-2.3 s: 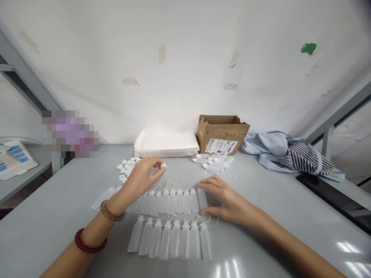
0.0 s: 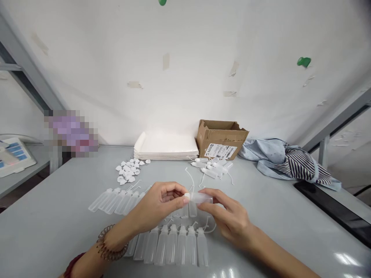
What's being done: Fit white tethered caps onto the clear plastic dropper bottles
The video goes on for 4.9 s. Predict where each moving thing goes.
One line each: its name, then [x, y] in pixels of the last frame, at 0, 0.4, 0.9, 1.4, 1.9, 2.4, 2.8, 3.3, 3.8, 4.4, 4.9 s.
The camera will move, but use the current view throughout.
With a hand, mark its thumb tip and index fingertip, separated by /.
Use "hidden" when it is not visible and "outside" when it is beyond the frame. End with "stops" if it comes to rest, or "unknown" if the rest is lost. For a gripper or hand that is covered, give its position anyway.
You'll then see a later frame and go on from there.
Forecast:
white cone cap: [187, 197] [190, 200] [191, 197] [192, 198] [196, 202] [193, 198] [192, 199] [193, 199] [192, 199] [193, 202] [189, 199]
left hand: [191, 197]/[191, 201] [193, 203]/[196, 203] [188, 203]/[199, 192] [194, 198]/[193, 212] [188, 209]/[203, 201] [192, 193]/[187, 216] [194, 196]/[190, 216] [192, 204]/[194, 207] [193, 197]/[189, 210] [191, 203]/[194, 205] [190, 202]/[190, 203]
right hand: [220, 206]/[199, 209] [210, 197]/[205, 198] [209, 188]/[207, 201] [210, 191]/[206, 199] [207, 188]/[208, 201] [210, 209]/[207, 200] [208, 207]/[200, 198] [207, 198]/[203, 212] [209, 209]/[200, 198] [205, 198]/[206, 214] [201, 207]/[195, 202]

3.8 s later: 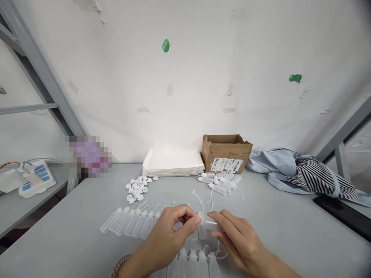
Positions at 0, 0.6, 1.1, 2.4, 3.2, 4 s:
clear plastic dropper bottle: [212, 223] [213, 224] [209, 222] [239, 172] [230, 179] hidden
white cone cap: [199, 219] [201, 222] [197, 219] [233, 168] [223, 177] hidden
left hand: [200, 216]/[198, 231] [199, 223]/[203, 226] [198, 221]/[198, 223] [129, 195]/[129, 195] [134, 197]/[131, 201] [154, 190]/[153, 190]
right hand: [217, 230]/[208, 217] [212, 217]/[216, 236] [209, 228]/[203, 222] [240, 174]/[236, 170] [234, 178]/[232, 175] outside/[204, 242]

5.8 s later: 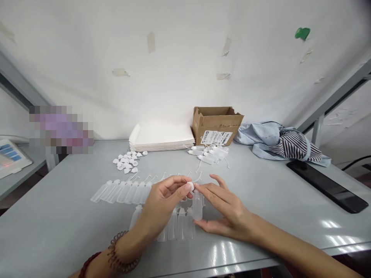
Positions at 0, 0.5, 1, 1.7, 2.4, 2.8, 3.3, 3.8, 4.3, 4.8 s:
clear plastic dropper bottle: [197, 204] [197, 213] [196, 208] [194, 196] [206, 204] [207, 203] [209, 203] [203, 206] [206, 203] [205, 211]
white cone cap: [191, 186] [191, 189] [188, 190] [183, 185] [192, 195] [194, 196] [194, 195] [191, 198] [190, 196] [189, 201]
left hand: [190, 184]/[192, 182] [190, 185]/[194, 187] [189, 185]/[191, 188] [182, 179]/[186, 181] [192, 192]/[195, 191] [191, 197]/[193, 201] [194, 203]/[195, 184] [193, 198]/[194, 202] [193, 196]/[192, 207] [195, 200]/[189, 216]
right hand: [199, 220]/[194, 186] [197, 225]/[190, 199] [198, 220]/[193, 207] [206, 206]/[196, 203] [203, 208]/[194, 188] [203, 197]/[195, 199] [203, 194]/[187, 194] [201, 207]/[190, 193] [199, 204]/[190, 195] [200, 213]/[192, 200]

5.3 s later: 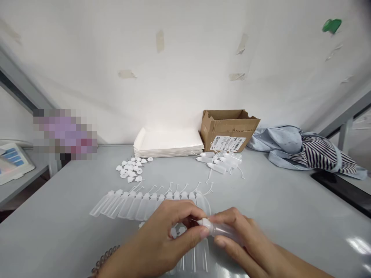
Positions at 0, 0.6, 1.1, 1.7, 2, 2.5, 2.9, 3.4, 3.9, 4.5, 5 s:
clear plastic dropper bottle: [223, 232] [227, 232] [226, 229] [219, 210] [212, 192] [227, 161] [226, 161] hidden hidden hidden hidden
white cone cap: [204, 224] [207, 225] [207, 221] [205, 212] [201, 191] [218, 158] [217, 158] hidden hidden hidden hidden
clear plastic dropper bottle: [201, 256] [201, 256] [201, 256] [201, 256] [201, 256] [201, 256] [201, 256] [201, 256] [205, 251] [220, 233] [219, 246]
white cone cap: hidden hidden hidden hidden hidden hidden hidden hidden [141, 172] [166, 179] [201, 215]
left hand: [208, 227]/[209, 230] [209, 222]/[204, 234] [209, 221]/[205, 234] [206, 215]/[204, 224] [194, 191]/[194, 206] [136, 172]/[138, 172] [139, 176]/[141, 176] [139, 176]/[139, 173] [145, 172]/[143, 170] [169, 180]/[161, 177] [204, 219]/[207, 213]
right hand: [220, 240]/[208, 221] [221, 242]/[210, 225] [220, 241]/[212, 230] [218, 215]/[211, 207] [219, 198]/[215, 188] [230, 163]/[230, 162] [231, 164]/[229, 160] [210, 272]/[203, 224] outside/[198, 232] [219, 256]/[214, 211] outside/[209, 215]

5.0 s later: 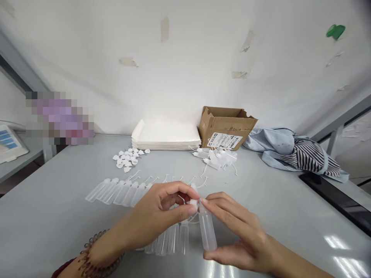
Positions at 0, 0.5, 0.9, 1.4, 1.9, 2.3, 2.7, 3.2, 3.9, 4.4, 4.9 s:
clear plastic dropper bottle: [208, 229] [202, 233] [199, 237] [200, 230] [201, 213] [204, 208] [201, 207] [202, 212] [203, 203] [202, 205] [206, 203]
white cone cap: [194, 204] [195, 205] [190, 211] [189, 208] [189, 202] [190, 199] [188, 196] [188, 203] [190, 199] stops
left hand: [196, 207]/[199, 202] [199, 205]/[198, 204] [197, 206]/[193, 212] [194, 203]/[192, 205] [193, 210]/[193, 199] [195, 208]/[196, 198] [192, 197]/[193, 200] [190, 192]/[175, 217] [194, 198]/[192, 205] [194, 202]/[190, 218] [197, 199]/[192, 213]
right hand: [210, 257]/[201, 203] [209, 268]/[196, 218] [206, 271]/[193, 217] [212, 241]/[194, 234] [216, 222]/[208, 233] [213, 204]/[213, 211] [213, 210]/[213, 222] [219, 226]/[201, 234] [214, 206]/[212, 218] [211, 208]/[213, 220] [209, 212]/[202, 200]

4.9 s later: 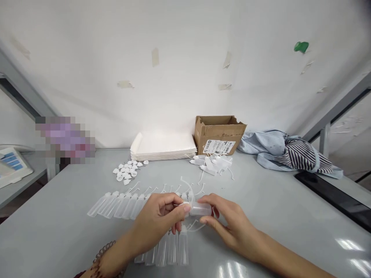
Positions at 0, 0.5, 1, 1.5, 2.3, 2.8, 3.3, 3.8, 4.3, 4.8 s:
clear plastic dropper bottle: [201, 209] [206, 213] [224, 169] [218, 162] hidden hidden hidden hidden hidden hidden
white cone cap: [187, 207] [191, 210] [214, 164] [211, 158] hidden hidden hidden hidden hidden hidden
clear plastic dropper bottle: [183, 248] [183, 248] [183, 248] [183, 248] [183, 248] [183, 248] [183, 248] [186, 242] [194, 224] [194, 219]
white cone cap: hidden hidden hidden hidden hidden hidden [132, 178] [150, 177] [185, 200] [186, 196]
left hand: [192, 206]/[188, 220] [195, 213]/[193, 228] [181, 196]/[181, 204] [154, 172]/[154, 176] [124, 180]/[124, 182] [132, 184]/[130, 187] [134, 180]/[133, 184] [154, 178]/[152, 180] [189, 200]/[187, 202] [187, 196]/[189, 197]
right hand: [204, 218]/[198, 207] [206, 213]/[195, 219] [224, 171]/[223, 184] [222, 164]/[218, 163] [216, 186]/[212, 190] [190, 255]/[184, 226] outside/[181, 225] [187, 261]/[183, 225] [201, 232]/[193, 206] [198, 227]/[192, 212]

